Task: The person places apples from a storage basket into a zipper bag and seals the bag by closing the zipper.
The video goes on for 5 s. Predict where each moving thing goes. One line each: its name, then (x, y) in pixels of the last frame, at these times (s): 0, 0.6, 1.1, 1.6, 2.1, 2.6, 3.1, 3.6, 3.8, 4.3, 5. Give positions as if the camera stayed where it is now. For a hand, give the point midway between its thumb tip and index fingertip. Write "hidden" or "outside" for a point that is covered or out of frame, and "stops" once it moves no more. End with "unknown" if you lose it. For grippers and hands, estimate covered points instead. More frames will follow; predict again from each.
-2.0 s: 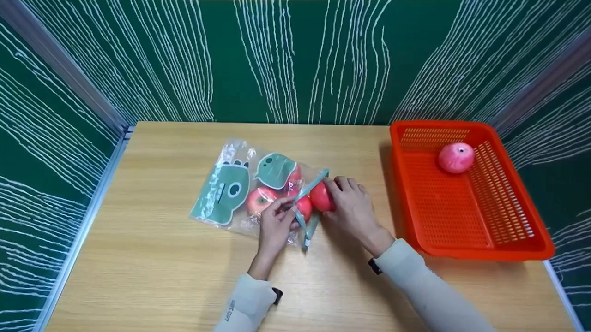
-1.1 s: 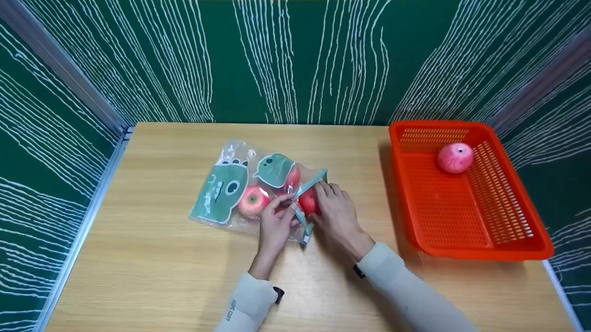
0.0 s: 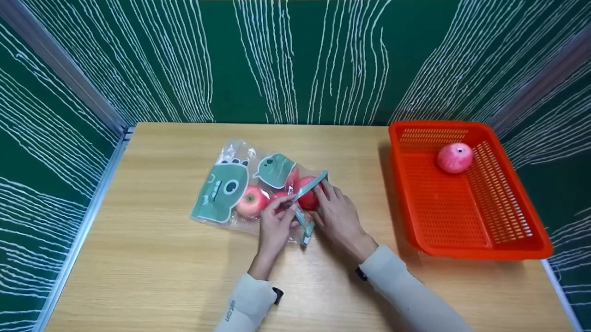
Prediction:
right hand: (323, 196) (349, 204) (370, 200) (416, 184) (446, 182) (465, 175) (468, 167) stops

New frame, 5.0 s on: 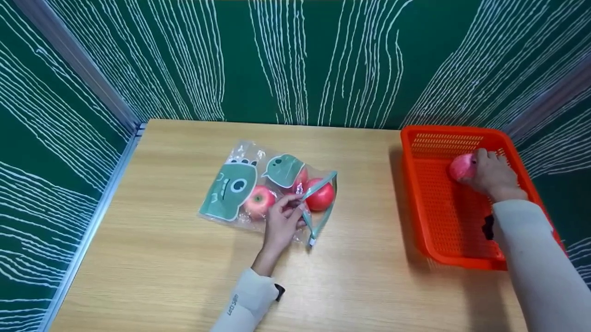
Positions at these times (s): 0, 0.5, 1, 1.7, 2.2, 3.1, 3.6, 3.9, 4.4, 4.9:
pinkish-red apple: (464, 168) (463, 174) (465, 178) (464, 177) (456, 175) (438, 170) (424, 168) (410, 174) (389, 186) (380, 194)
right hand: (481, 170) (479, 176) (480, 178) (478, 174) (470, 174) (453, 172) (440, 171) (425, 176) (403, 187) (393, 197)

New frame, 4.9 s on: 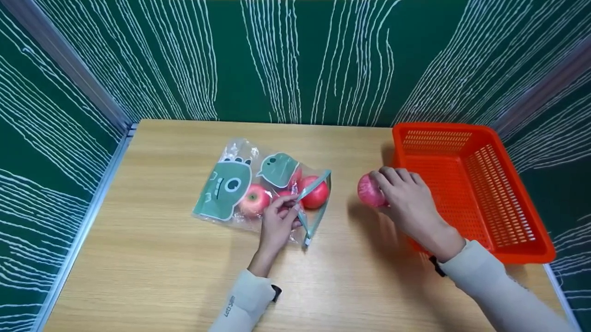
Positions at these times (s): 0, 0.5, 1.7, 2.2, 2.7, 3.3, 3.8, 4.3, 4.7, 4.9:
pinkish-red apple: (373, 190) (356, 199) (334, 203) (327, 203) (317, 202) (312, 202) (308, 201) (304, 200) (300, 196) (300, 196)
right hand: (386, 192) (368, 201) (345, 202) (339, 201) (329, 200) (324, 199) (319, 195) (319, 194) stops

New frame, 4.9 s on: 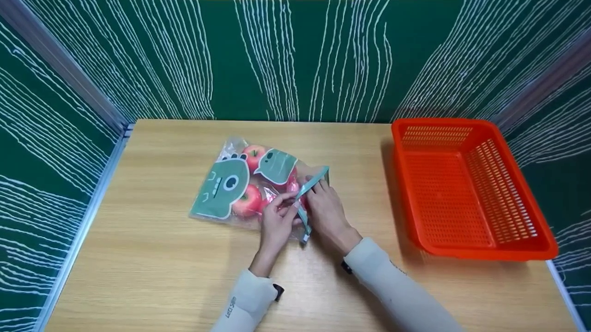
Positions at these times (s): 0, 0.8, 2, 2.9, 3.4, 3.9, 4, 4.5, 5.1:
left hand: (310, 196) (309, 198) (308, 199) (314, 202) (316, 212) (314, 228) (312, 228) (307, 228) (307, 231)
right hand: (315, 189) (346, 182) (335, 167) (337, 167) (340, 167) stops

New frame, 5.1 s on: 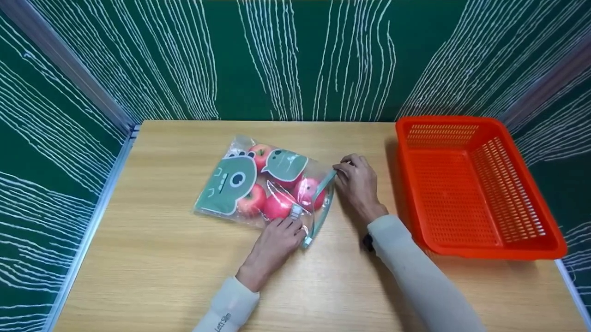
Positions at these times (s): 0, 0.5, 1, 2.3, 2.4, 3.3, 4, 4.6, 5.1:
clear zipper bag with green dinosaur print: (266, 185) (268, 184) (272, 184) (280, 180) (283, 179) (302, 177) (313, 172) (322, 170) (328, 170)
pinkish-red apple: (310, 194) (310, 194) (310, 194) (314, 189) (315, 187) (323, 171) (332, 165) (337, 162) (344, 166)
left hand: (312, 230) (307, 228) (304, 223) (275, 195) (275, 193) (273, 176) (276, 167) (280, 161) (282, 156)
right hand: (347, 166) (351, 166) (355, 167) (365, 172) (367, 170) (386, 159) (403, 148) (418, 142) (429, 138)

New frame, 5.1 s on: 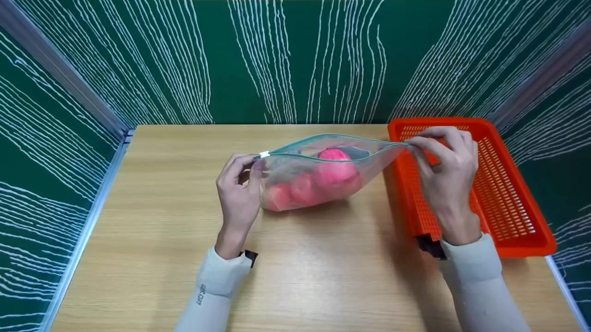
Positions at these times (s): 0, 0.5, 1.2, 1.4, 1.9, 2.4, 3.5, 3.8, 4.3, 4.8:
clear zipper bag with green dinosaur print: (321, 172) (329, 174) (337, 176) (338, 176) (340, 176) (339, 176) (344, 179) stops
pinkish-red apple: (336, 168) (340, 174) (330, 184) (332, 184) (334, 184) (336, 185) (332, 186) hidden hidden hidden
left hand: (276, 159) (279, 154) (283, 156) (283, 155) (285, 153) (286, 156) (288, 157) stops
right hand: (419, 139) (429, 135) (438, 134) (441, 133) (442, 130) (438, 129) (327, 161) (298, 152) (289, 148) (298, 148)

